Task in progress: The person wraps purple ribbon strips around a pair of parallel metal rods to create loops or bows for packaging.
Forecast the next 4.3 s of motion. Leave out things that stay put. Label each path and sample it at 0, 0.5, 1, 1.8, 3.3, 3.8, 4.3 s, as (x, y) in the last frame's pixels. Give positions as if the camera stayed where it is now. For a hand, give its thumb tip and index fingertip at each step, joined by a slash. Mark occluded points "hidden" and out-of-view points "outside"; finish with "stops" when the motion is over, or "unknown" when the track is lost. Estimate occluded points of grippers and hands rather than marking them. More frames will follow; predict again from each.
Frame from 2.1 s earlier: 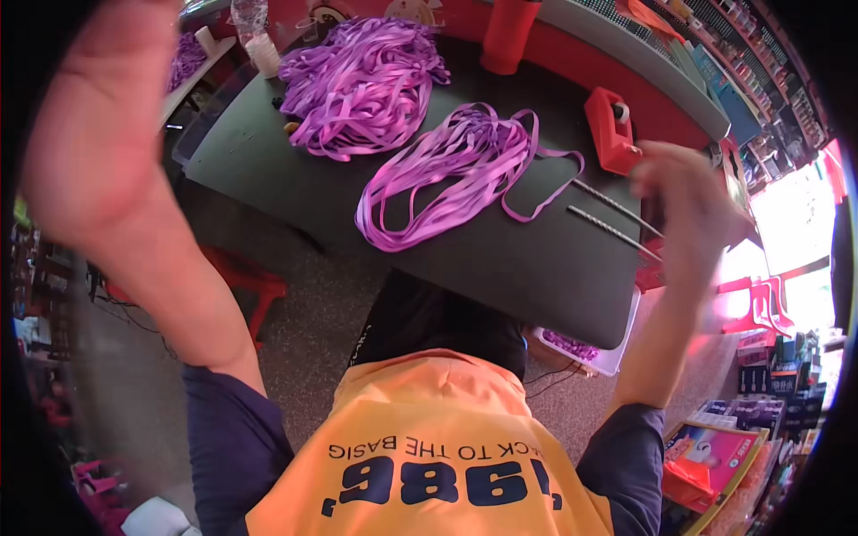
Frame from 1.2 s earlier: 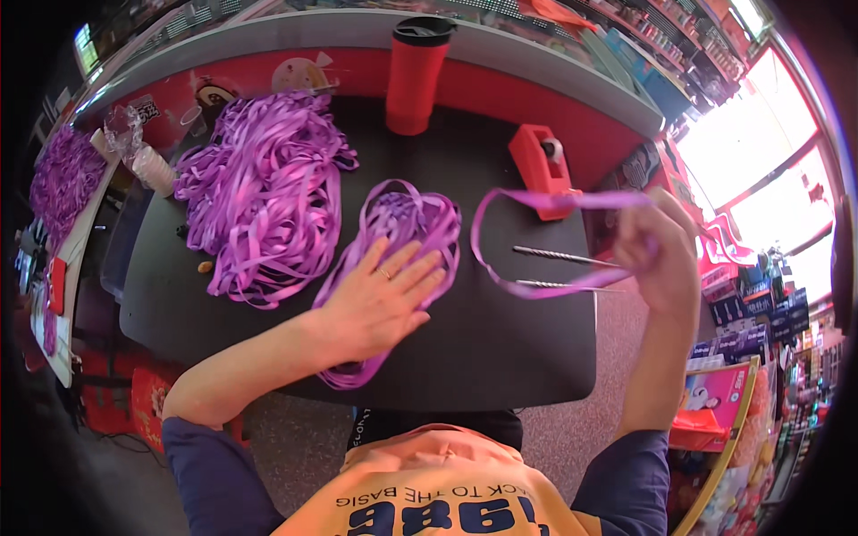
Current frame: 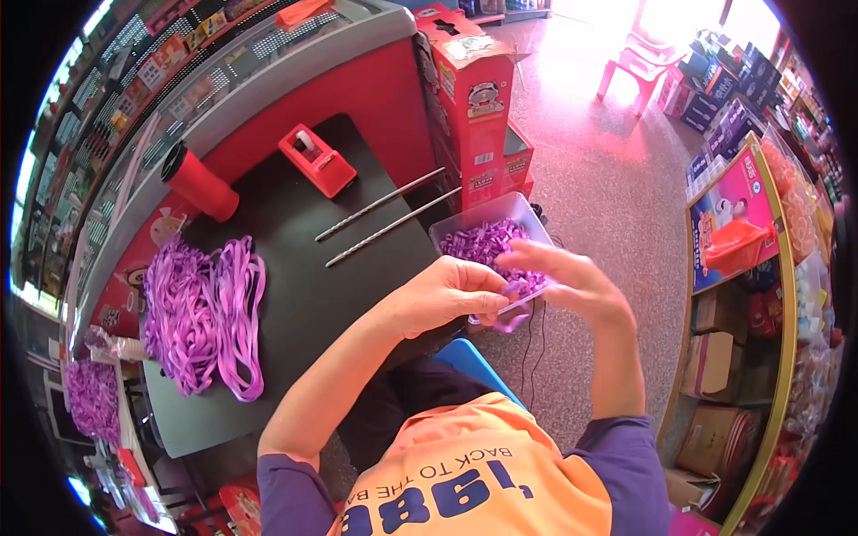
purple ribbon strip: (509, 306) (530, 231) (461, 178) (434, 187) (424, 205) (431, 231) (435, 240)
left hand: (506, 297)/(513, 297) (511, 220)/(516, 198) (404, 176)/(408, 177) (407, 184)/(405, 181) (412, 194)/(410, 190) stops
right hand: (542, 286)/(523, 246) (534, 223)/(526, 231) (468, 178)/(465, 185) (441, 189)/(435, 197) (425, 213)/(426, 206) (451, 262)/(451, 257) (458, 282)/(460, 275)

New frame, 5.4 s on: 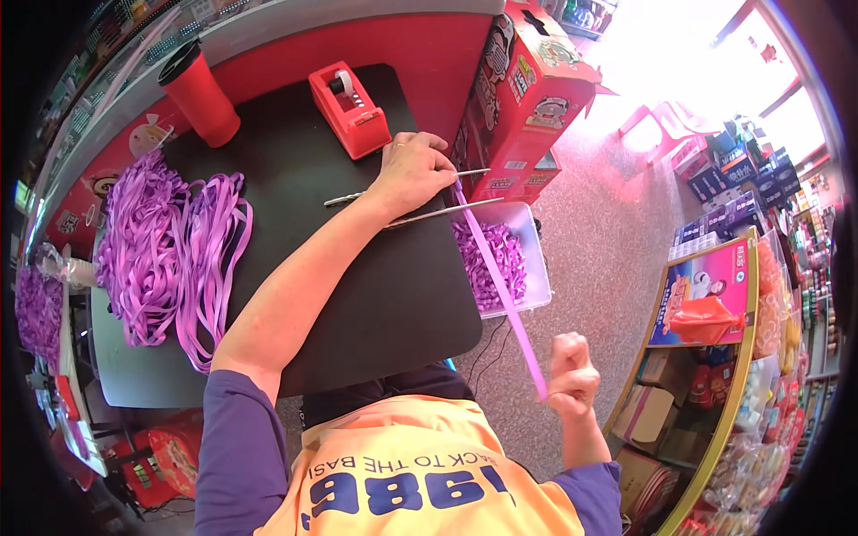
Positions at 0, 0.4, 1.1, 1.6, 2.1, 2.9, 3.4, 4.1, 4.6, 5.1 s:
purple ribbon strip: (500, 285) (456, 191) (463, 210) (475, 241) (466, 193) (466, 200) (463, 187) (461, 189) (460, 195) (469, 194)
left hand: (451, 176)/(450, 175) (448, 178)/(447, 177) (446, 187)/(454, 179) (444, 185)/(450, 176) (443, 184)/(446, 178) (445, 185)/(450, 174) (481, 215)/(482, 213) (457, 200)/(499, 207) (456, 202)/(493, 220) (464, 202)/(485, 209)
right hand: (538, 402)/(539, 389) (611, 92)/(542, 100) (449, 173)/(441, 170) (519, 307)/(495, 308) (550, 151)/(488, 158) (497, 221)/(471, 227) (508, 189)/(475, 216) (509, 187)/(474, 212) (501, 196)/(473, 214) (449, 107)/(440, 104)

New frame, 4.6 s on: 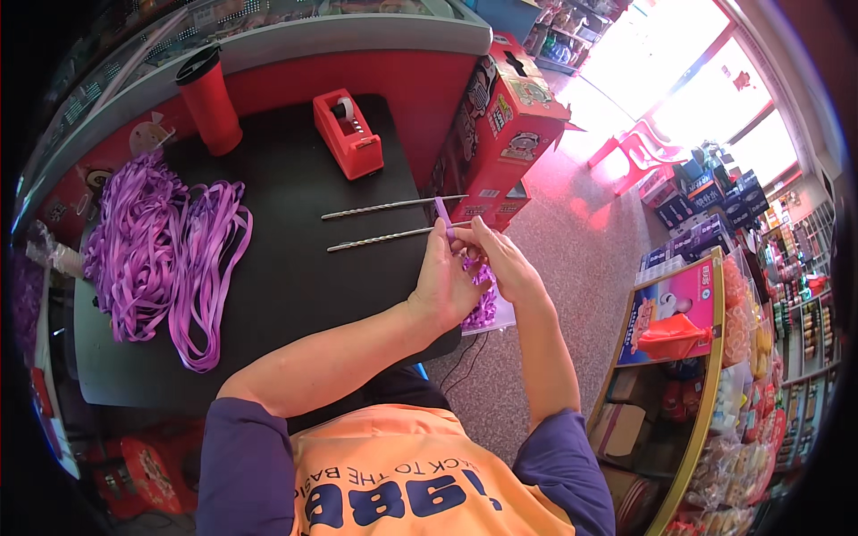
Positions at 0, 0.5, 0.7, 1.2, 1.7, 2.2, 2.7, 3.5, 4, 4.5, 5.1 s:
small piece of clear tape: hidden hidden hidden hidden hidden hidden hidden (386, 155) (488, 237) (478, 246) (490, 254)
left hand: (440, 223)/(472, 240) (448, 223)/(464, 232) (463, 225)/(478, 228) (471, 227)/(476, 226) (470, 228)/(479, 225) (472, 228)/(478, 228) (471, 227)/(482, 223) (462, 228)/(483, 225) (487, 247)/(465, 223) (491, 249)/(464, 222) (487, 249)/(455, 226)
right hand: (480, 219)/(454, 235) (440, 139)/(431, 135) (399, 117)/(395, 122) (373, 120)/(381, 129) (377, 118)/(385, 127) (392, 119)/(391, 130) (388, 143)/(390, 151) (392, 155)/(404, 161) (486, 211)/(490, 235) (479, 232)/(483, 238) (499, 255)/(499, 250)

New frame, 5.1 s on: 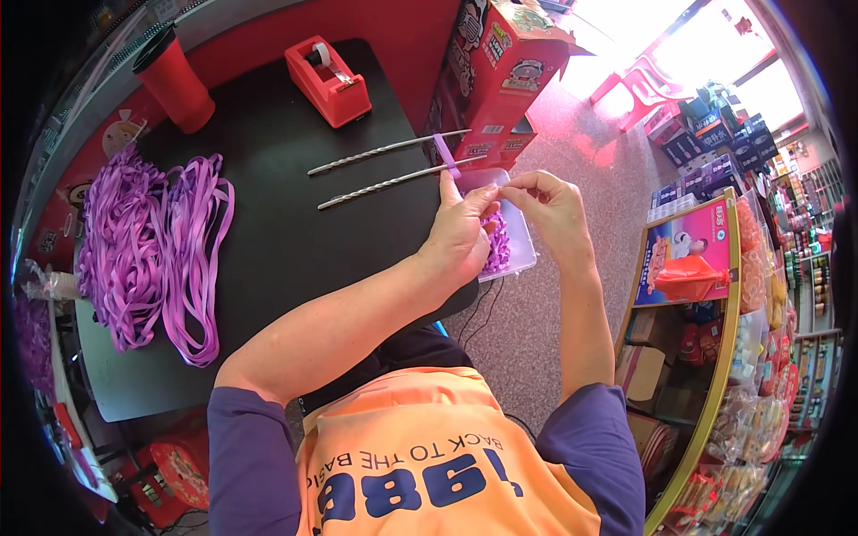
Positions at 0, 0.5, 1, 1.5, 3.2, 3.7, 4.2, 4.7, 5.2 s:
small piece of clear tape: (499, 192) (456, 159) hidden hidden hidden hidden hidden hidden hidden
left hand: (494, 186)/(456, 165) (497, 184)/(462, 165) (498, 186)/(472, 167) (496, 187)/(461, 165) (488, 197)/(471, 166) (486, 196)/(472, 166) (488, 195)/(471, 170) (494, 210)/(463, 167) (502, 214)/(459, 175)
right hand: (508, 192)/(508, 187) (461, 153)/(462, 154) (453, 152)/(459, 145) (452, 158)/(466, 145) (469, 139)/(461, 154) (472, 144)/(468, 148) (437, 158)/(430, 167) (466, 141)/(473, 145) (455, 147)/(460, 149)

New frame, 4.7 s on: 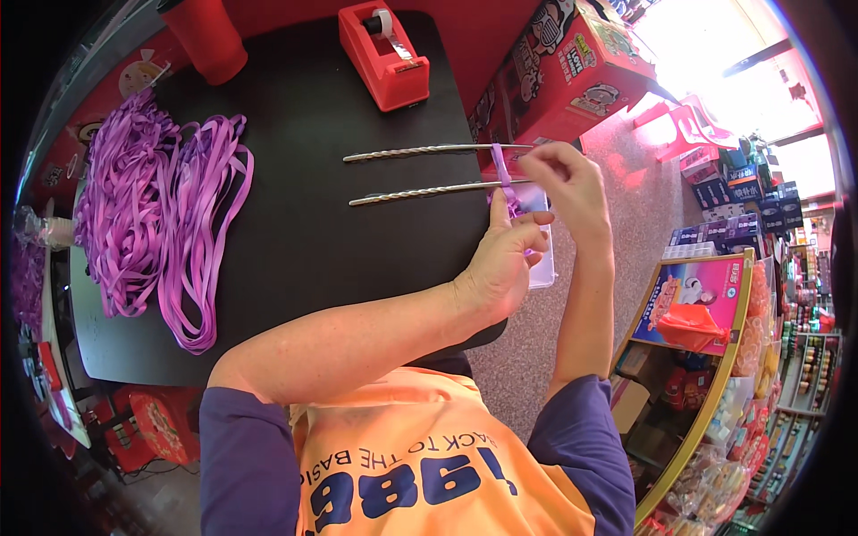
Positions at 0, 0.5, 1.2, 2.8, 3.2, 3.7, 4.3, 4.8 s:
purple ribbon strip: hidden hidden hidden hidden hidden (205, 144) (244, 433) (544, 289)
left hand: (542, 243)/(515, 183) (549, 248)/(508, 189) (547, 249)/(518, 181) (477, 313)/(509, 278) (248, 359)/(243, 348) (199, 356)/(192, 344) (166, 367)/(160, 351) (262, 352)/(260, 335)
right hand: (529, 159)/(533, 163) (515, 163)/(519, 164) (506, 163)/(509, 174) (523, 208)/(520, 198) (565, 127)/(558, 108) (224, 138)/(244, 124) outside/(374, 530) (587, 232)/(589, 235)

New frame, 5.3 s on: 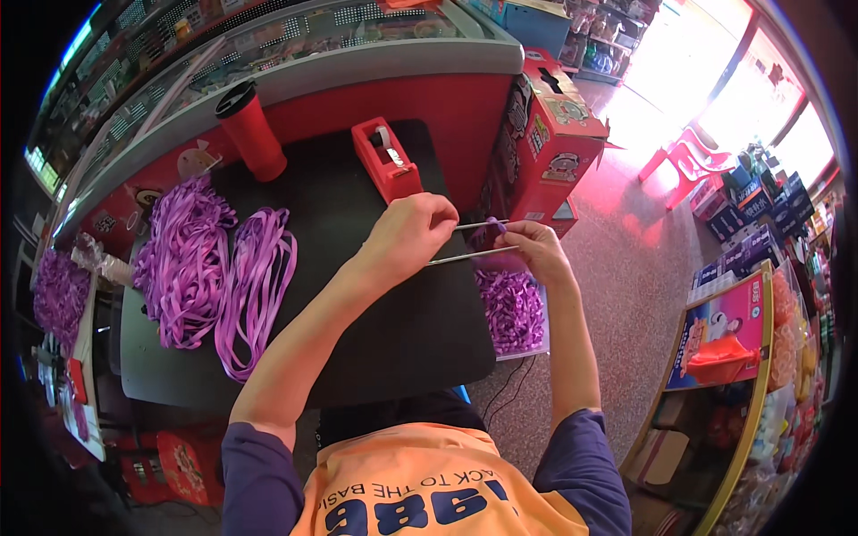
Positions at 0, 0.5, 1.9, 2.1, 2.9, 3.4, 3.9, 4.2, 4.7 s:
purple ribbon strip: (495, 225) (479, 236) (469, 261) (471, 264) (466, 267) (463, 270) (481, 301) (491, 322) (498, 255)
left hand: (452, 224)/(448, 219) (476, 223)/(468, 221) stops
right hand: (508, 233)/(504, 228) (482, 241)/(481, 236) (472, 297)/(468, 299) (475, 293)/(470, 291) (468, 301)/(472, 299) (460, 319)/(459, 314) (491, 385)/(491, 376) (506, 424)/(505, 416) (613, 270)/(561, 246)

